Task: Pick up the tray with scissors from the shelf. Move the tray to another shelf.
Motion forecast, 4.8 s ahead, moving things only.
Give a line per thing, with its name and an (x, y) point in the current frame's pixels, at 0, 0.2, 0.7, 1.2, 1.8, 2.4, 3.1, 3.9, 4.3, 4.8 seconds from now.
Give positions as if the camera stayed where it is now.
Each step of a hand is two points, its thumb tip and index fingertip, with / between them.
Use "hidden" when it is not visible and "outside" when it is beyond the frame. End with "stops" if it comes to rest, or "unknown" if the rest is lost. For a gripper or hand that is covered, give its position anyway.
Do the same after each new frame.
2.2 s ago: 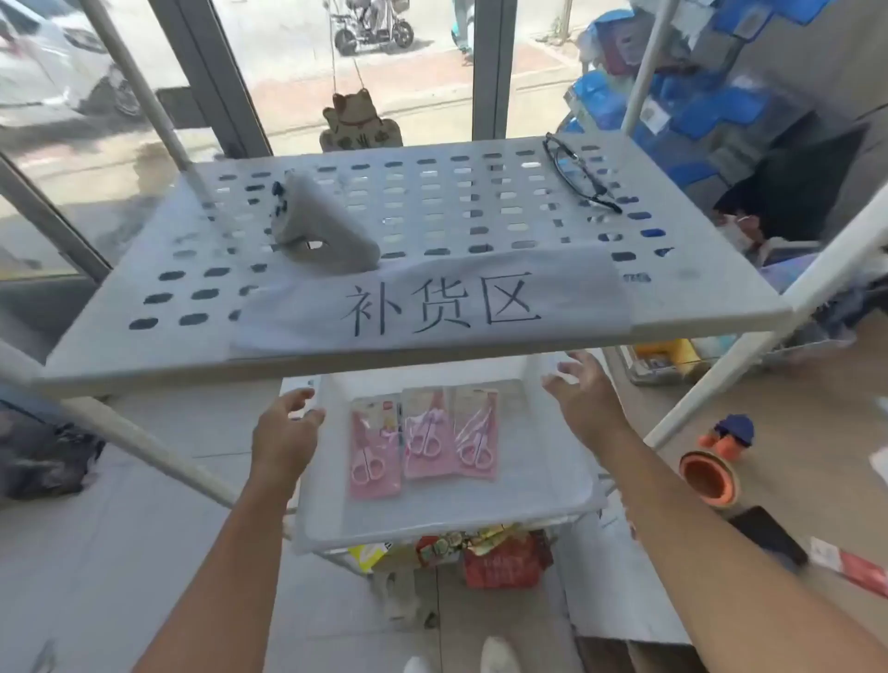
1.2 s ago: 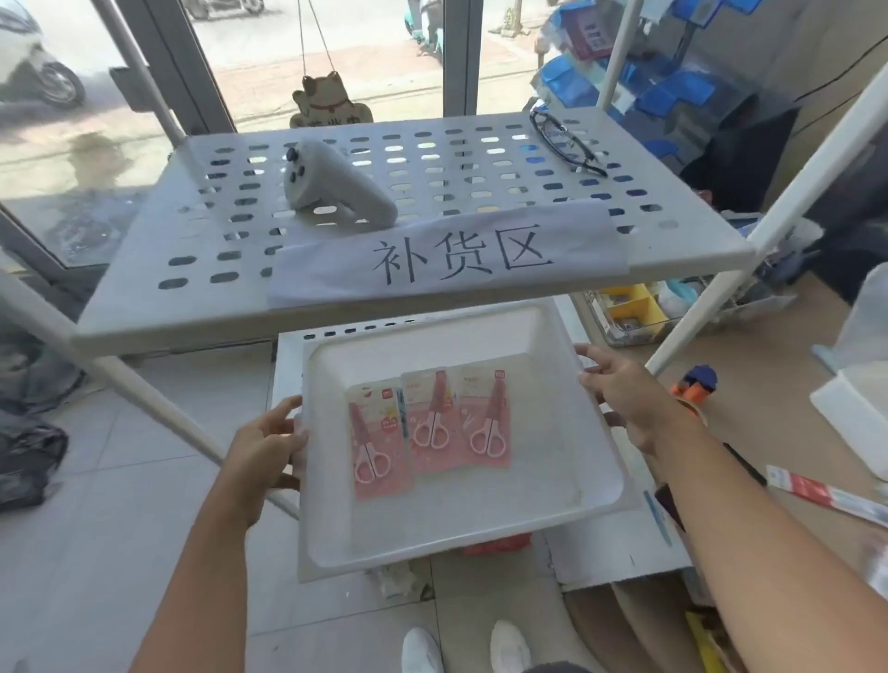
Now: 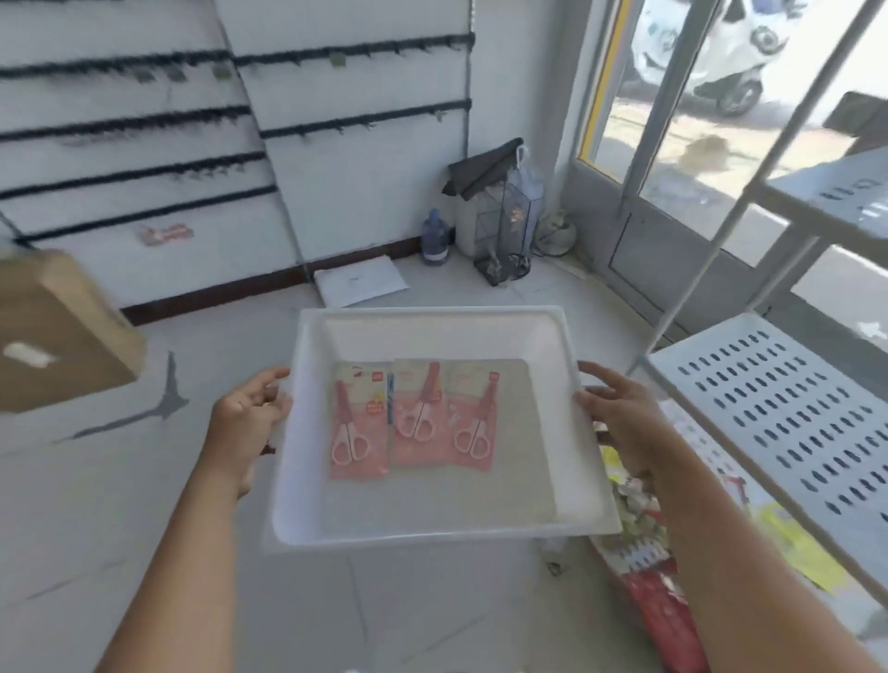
white plastic tray: (438, 427) (307, 433) (15, 458) outside outside outside outside outside outside outside
pink scissors pack with yellow cartoon: (359, 420) (234, 441) outside outside outside outside outside outside outside outside
pink scissors pack: (420, 412) (293, 421) (19, 455) outside outside outside outside outside outside outside
pink scissors pack: (473, 419) (351, 417) (96, 426) outside outside outside outside outside outside outside
left hand: (290, 398)/(295, 367) (145, 434)/(146, 402) outside outside outside outside outside outside outside outside
right hand: (577, 399)/(569, 369) (448, 378)/(443, 349) (195, 360)/(186, 339) (84, 288)/(63, 275) outside outside outside outside outside/(9, 231) outside

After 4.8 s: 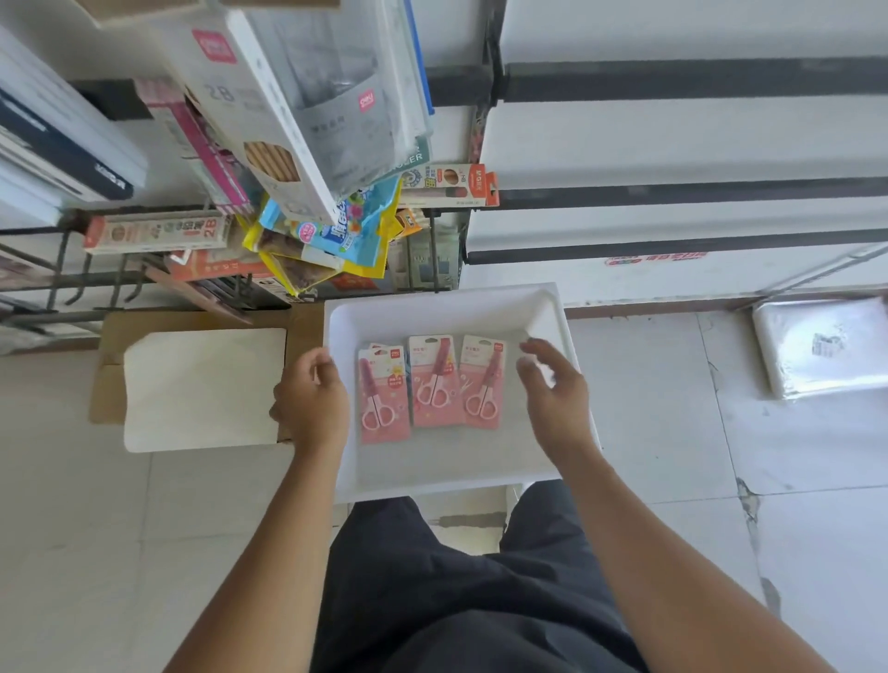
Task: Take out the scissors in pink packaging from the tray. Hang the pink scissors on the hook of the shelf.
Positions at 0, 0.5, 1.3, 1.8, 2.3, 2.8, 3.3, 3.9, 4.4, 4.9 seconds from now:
white plastic tray: (452, 391) (471, 385) stops
pink scissors pack with yellow cartoon: (383, 394) (388, 383) (400, 376) (433, 376) (553, 167) hidden hidden hidden hidden hidden
pink scissors pack: (434, 380) (434, 377) (486, 363) (533, 332) (876, 86) hidden hidden hidden hidden hidden
left hand: (322, 361)/(328, 356) (384, 354)/(390, 358) (422, 391)/(378, 351) (433, 366)/(429, 353) (568, 170)/(565, 96) unknown
right hand: (525, 360)/(518, 349) (431, 382)/(458, 369) (486, 382)/(493, 365) (533, 356)/(534, 345) (849, 120)/(821, 101) unknown

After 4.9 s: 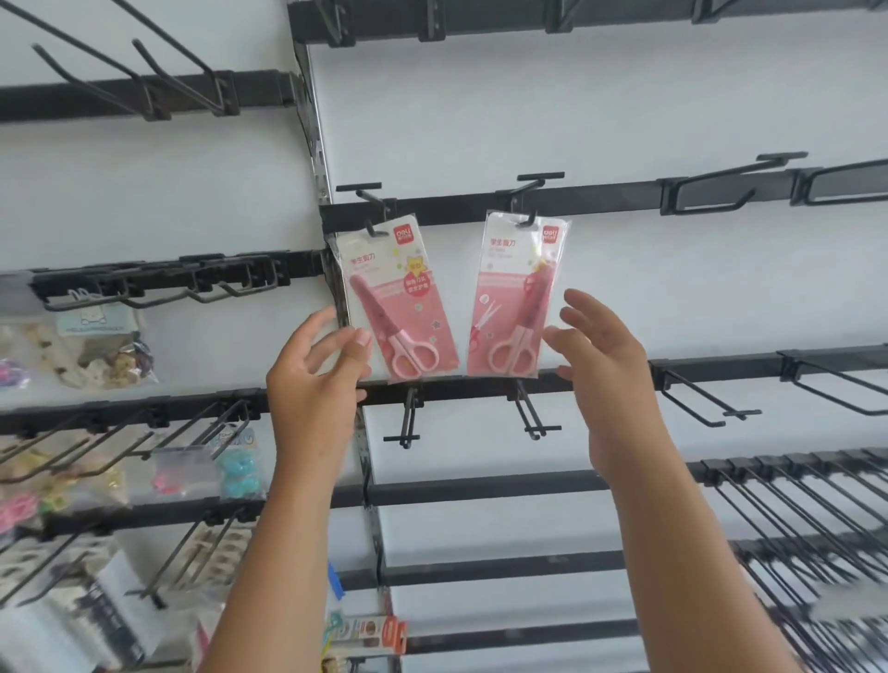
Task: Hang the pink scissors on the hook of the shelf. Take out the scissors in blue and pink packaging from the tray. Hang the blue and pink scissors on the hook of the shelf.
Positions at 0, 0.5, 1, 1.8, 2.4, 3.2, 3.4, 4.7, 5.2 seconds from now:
pink scissors pack: outside outside outside outside outside outside outside outside (545, 672)
left hand: (364, 328)/(336, 304) (317, 463)/(314, 440) (283, 622)/(286, 602) outside outside outside outside outside outside/(390, 629)
right hand: (551, 327)/(562, 283) (412, 462)/(410, 424) (358, 617)/(350, 594) outside outside outside outside outside outside/(561, 648)

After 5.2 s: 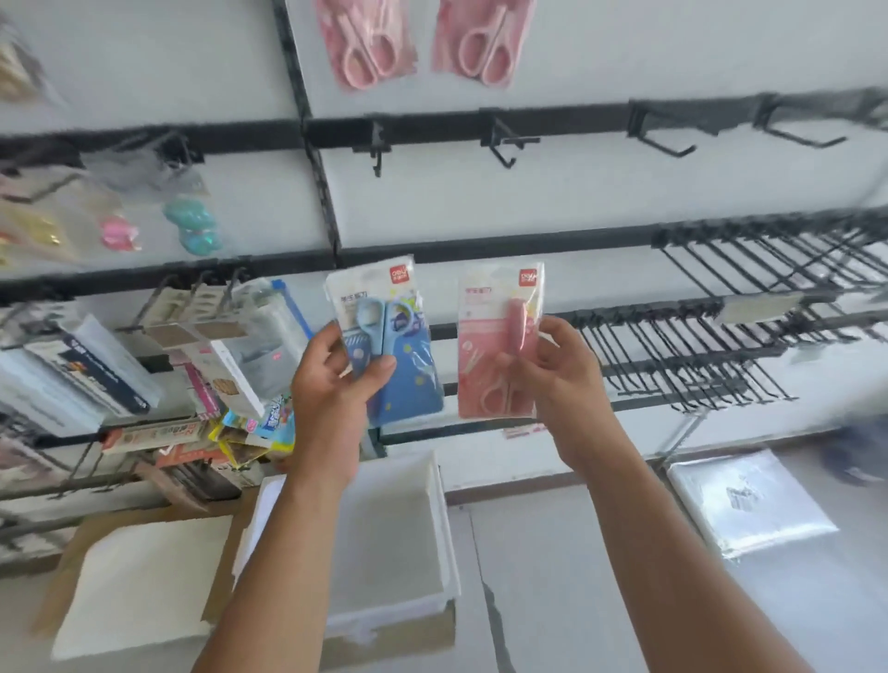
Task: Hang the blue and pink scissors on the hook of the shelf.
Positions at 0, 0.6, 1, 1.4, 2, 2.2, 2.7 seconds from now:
pink scissors pack: (499, 340) (730, 52) outside outside outside outside outside
blue scissors pack: (386, 341) (563, 82) outside outside outside outside outside
left hand: (391, 363)/(366, 324) (553, 121)/(520, 58) outside outside outside outside outside
right hand: (504, 365)/(513, 332) (695, 106)/(711, 66) outside outside outside outside outside

